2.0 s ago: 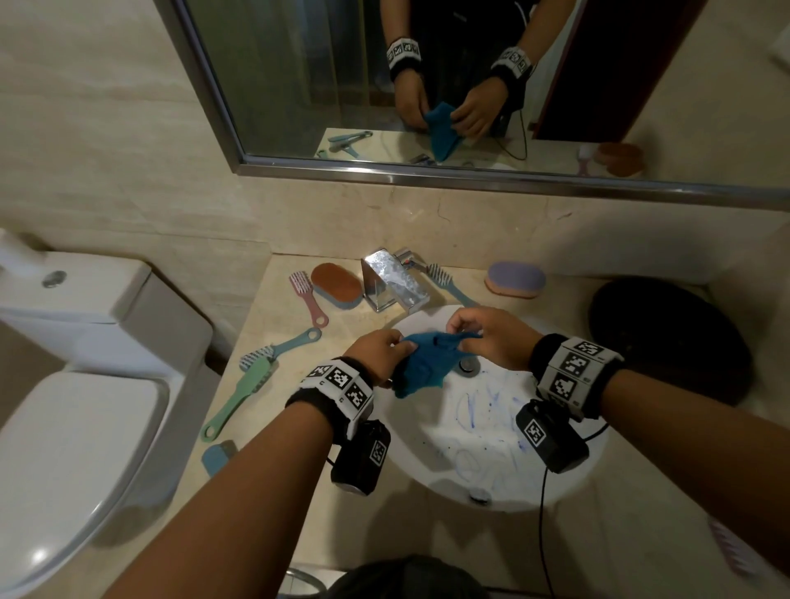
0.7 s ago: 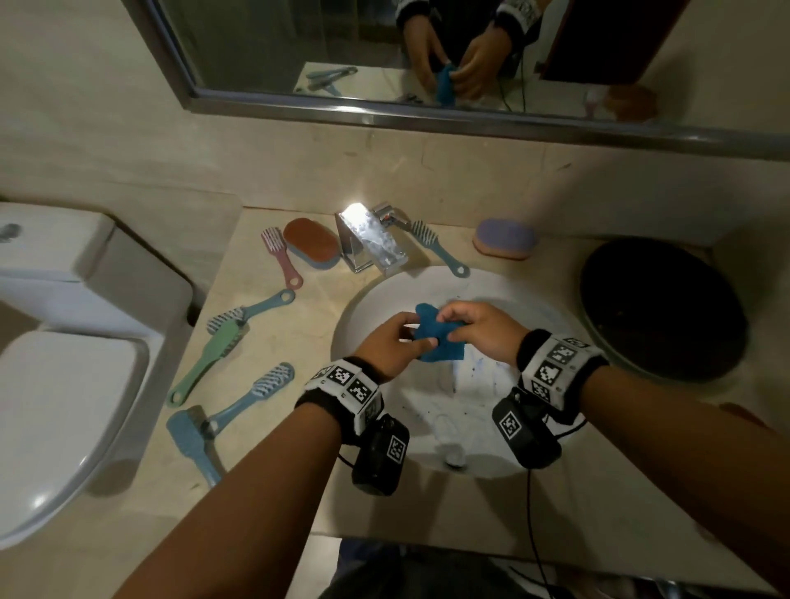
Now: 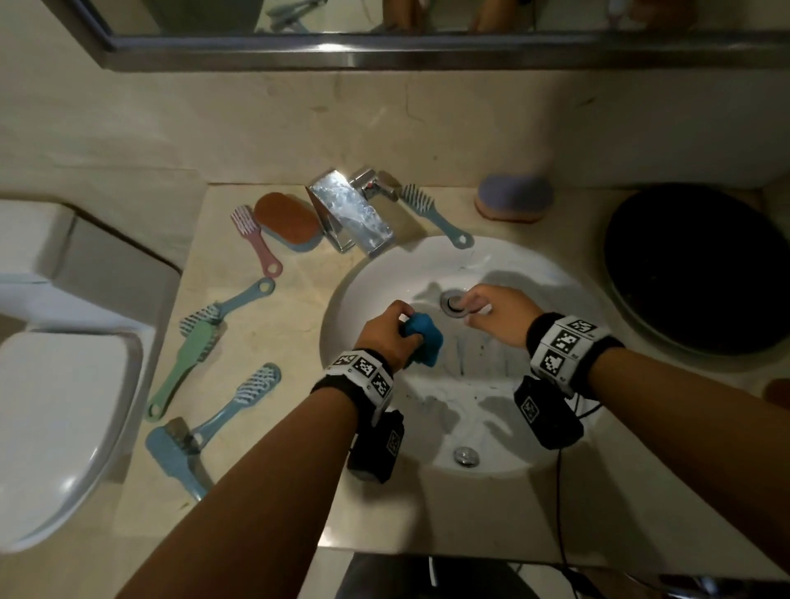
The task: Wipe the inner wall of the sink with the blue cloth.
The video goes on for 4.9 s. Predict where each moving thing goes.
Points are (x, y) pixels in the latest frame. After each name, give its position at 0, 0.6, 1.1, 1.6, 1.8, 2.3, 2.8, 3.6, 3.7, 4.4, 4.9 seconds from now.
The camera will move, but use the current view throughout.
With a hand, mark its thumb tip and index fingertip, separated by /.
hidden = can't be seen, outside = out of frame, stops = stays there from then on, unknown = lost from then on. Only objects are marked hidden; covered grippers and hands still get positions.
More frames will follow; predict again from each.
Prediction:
blue cloth: (423, 338) (439, 314) (452, 309) (460, 318) (446, 288) (466, 268) (461, 261) (500, 268) (491, 274) (428, 283) (432, 283)
left hand: (418, 332)/(413, 315) (435, 313)/(433, 300) (449, 317)/(453, 298) (455, 314)/(453, 299) (442, 285)/(433, 271) (458, 268)/(452, 264) (476, 268)/(449, 258) (498, 268)/(488, 260) (489, 275)/(486, 263) (424, 308)/(432, 277) (447, 300)/(447, 282)
right hand: (466, 318)/(461, 305) (523, 257)/(542, 222) (535, 237)/(551, 209) stops

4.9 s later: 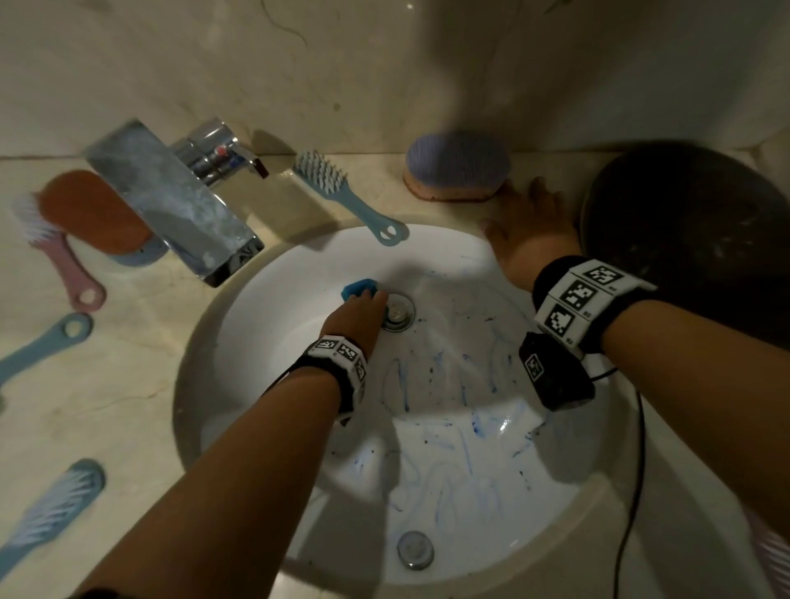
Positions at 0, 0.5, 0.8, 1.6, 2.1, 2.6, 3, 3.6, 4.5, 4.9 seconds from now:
blue cloth: (359, 290) (457, 284) (468, 283) (487, 269) (523, 295) (531, 304) (518, 287) (554, 310) (561, 365) (570, 389)
left hand: (381, 313)/(381, 287) (468, 294)/(451, 268) (465, 289)/(455, 260) (483, 272)/(473, 261) (521, 301)/(522, 284) (531, 306)/(525, 284) (517, 285)/(514, 275) (551, 307)/(548, 298) (559, 375)/(559, 336) (564, 397)/(571, 360)
right hand: (483, 223)/(502, 182) (521, 242)/(505, 194) (519, 239)/(504, 192) (515, 238)/(505, 191) (541, 269)/(521, 216) (589, 265)/(598, 235) stops

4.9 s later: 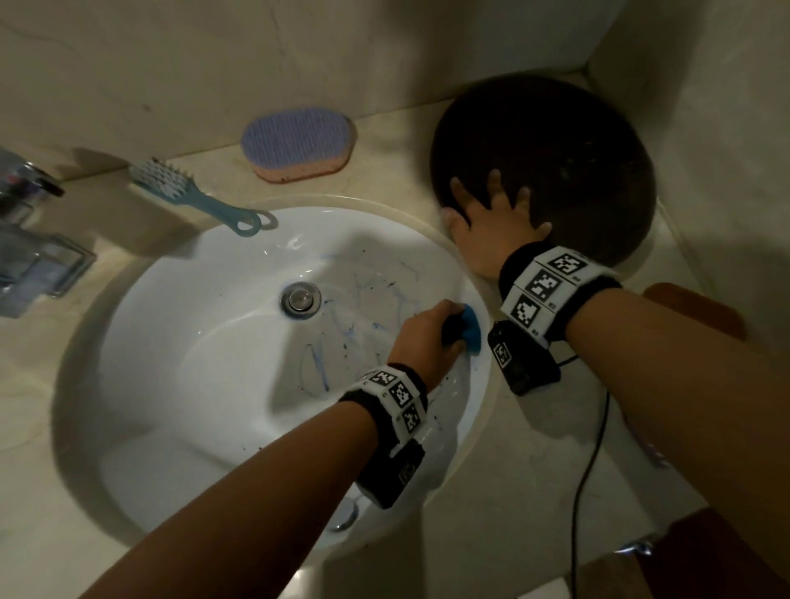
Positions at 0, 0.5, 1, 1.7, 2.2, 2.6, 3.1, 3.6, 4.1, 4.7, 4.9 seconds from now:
blue cloth: (463, 330) (468, 355) (464, 357) (452, 347) (454, 366) (457, 391) (455, 399) (440, 408) (438, 423) (439, 418) (414, 456)
left hand: (458, 338)/(460, 303) (468, 359)/(474, 328) (471, 367)/(472, 336) (447, 353)/(459, 324) (443, 380)/(461, 345) (451, 412)/(465, 369) (453, 408)/(462, 381) (437, 412)/(447, 397) (439, 432)/(450, 410) (431, 423)/(449, 404) (403, 462)/(427, 435)
right hand: (447, 210)/(452, 181) (446, 209)/(453, 180) (446, 210)/(454, 180) (447, 209)/(453, 179) (475, 249)/(494, 189) (501, 388)/(526, 329) (500, 385)/(525, 329) (497, 398)/(529, 345) (497, 408)/(531, 355) stops

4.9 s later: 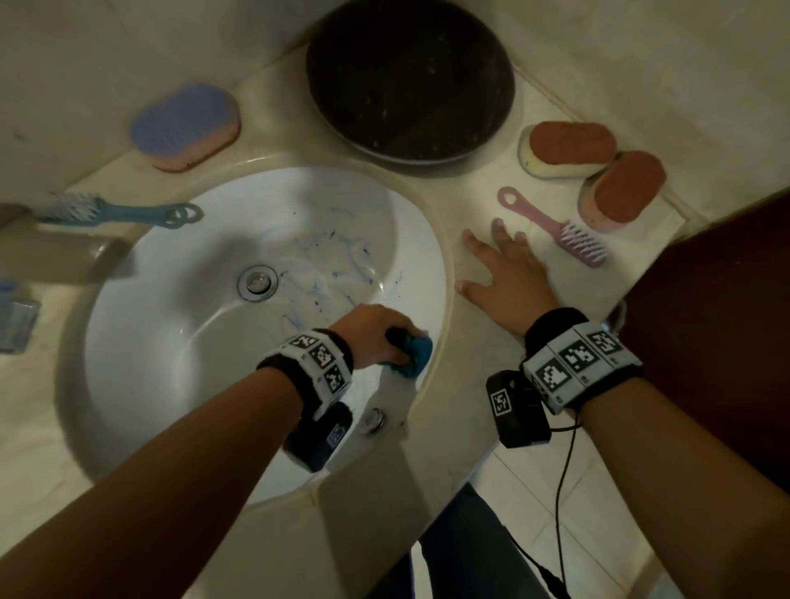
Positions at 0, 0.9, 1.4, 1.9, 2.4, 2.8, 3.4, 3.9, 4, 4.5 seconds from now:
blue cloth: (412, 352) (413, 343) (386, 365) (381, 381) (388, 358) (340, 414) (351, 409) (319, 438) (319, 428) (377, 295)
left hand: (405, 358)/(416, 333) (410, 342)/(420, 316) (380, 378)/(396, 343) (379, 384)/(395, 361) (385, 368)/(397, 343) (335, 418)/(354, 402) (347, 411)/(361, 397) (311, 437)/(333, 419) (315, 425)/(334, 410) (377, 294)/(373, 279)
right hand: (457, 278)/(466, 228) (458, 278)/(466, 227) (458, 279)/(467, 228) (457, 278)/(466, 228) (458, 280)/(466, 227) (461, 326)/(459, 262) (461, 329)/(458, 264) (464, 328)/(457, 263) (464, 329)/(456, 263) (457, 275)/(449, 207)

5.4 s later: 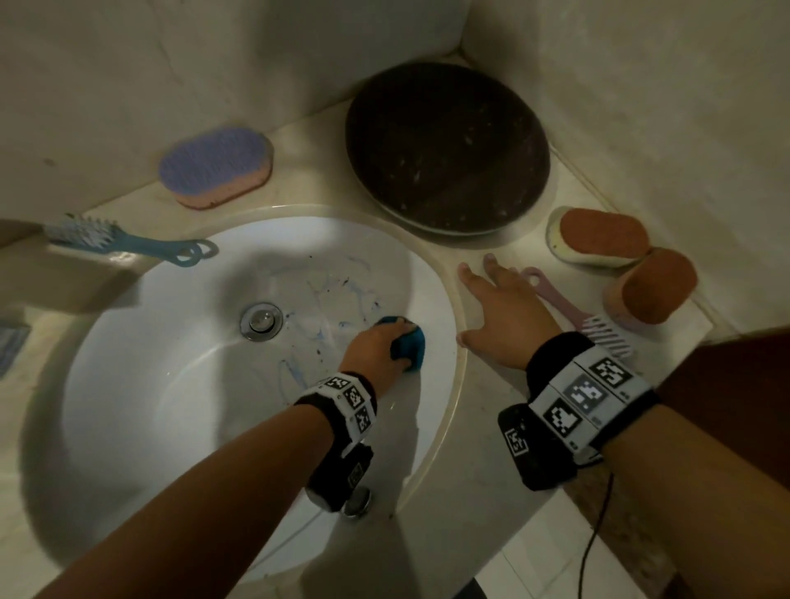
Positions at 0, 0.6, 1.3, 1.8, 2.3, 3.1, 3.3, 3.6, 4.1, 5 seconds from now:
blue cloth: (407, 345) (411, 366) (406, 387) (393, 404) (406, 384) (388, 322) (339, 260) (351, 259) (393, 304) (402, 398)
left hand: (408, 360)/(410, 323) (405, 364)/(414, 345) (406, 393)/(414, 362) (387, 409)/(404, 385) (400, 383)/(409, 369) (386, 325)/(391, 307) (335, 265)/(328, 242) (346, 257)/(331, 243) (385, 299)/(388, 288) (410, 391)/(413, 371)
right hand: (454, 332)/(463, 258) (454, 333)/(463, 258) (456, 334)/(463, 257) (456, 334)/(464, 259) (457, 333)/(464, 257) (451, 297)/(457, 237) (452, 304)/(451, 241) (454, 305)/(451, 247) (455, 305)/(452, 254) (460, 301)/(454, 248)

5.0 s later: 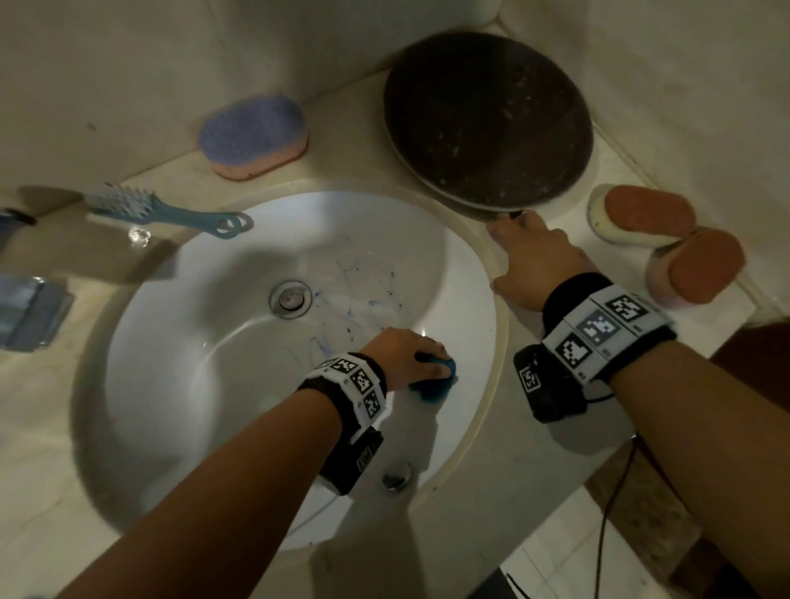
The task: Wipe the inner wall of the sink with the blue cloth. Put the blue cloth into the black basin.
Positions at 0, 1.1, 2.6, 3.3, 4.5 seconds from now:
blue cloth: (436, 375) (376, 343) (362, 301) (320, 370) (280, 407)
left hand: (446, 367)/(445, 349) (385, 313)/(358, 307) (240, 330)/(209, 297) (246, 290)/(229, 304) (152, 233)/(144, 248)
right hand: (500, 278)/(494, 223) (427, 334)/(398, 282) (295, 172)/(283, 195) (262, 234)/(204, 128) (177, 186)/(236, 262)

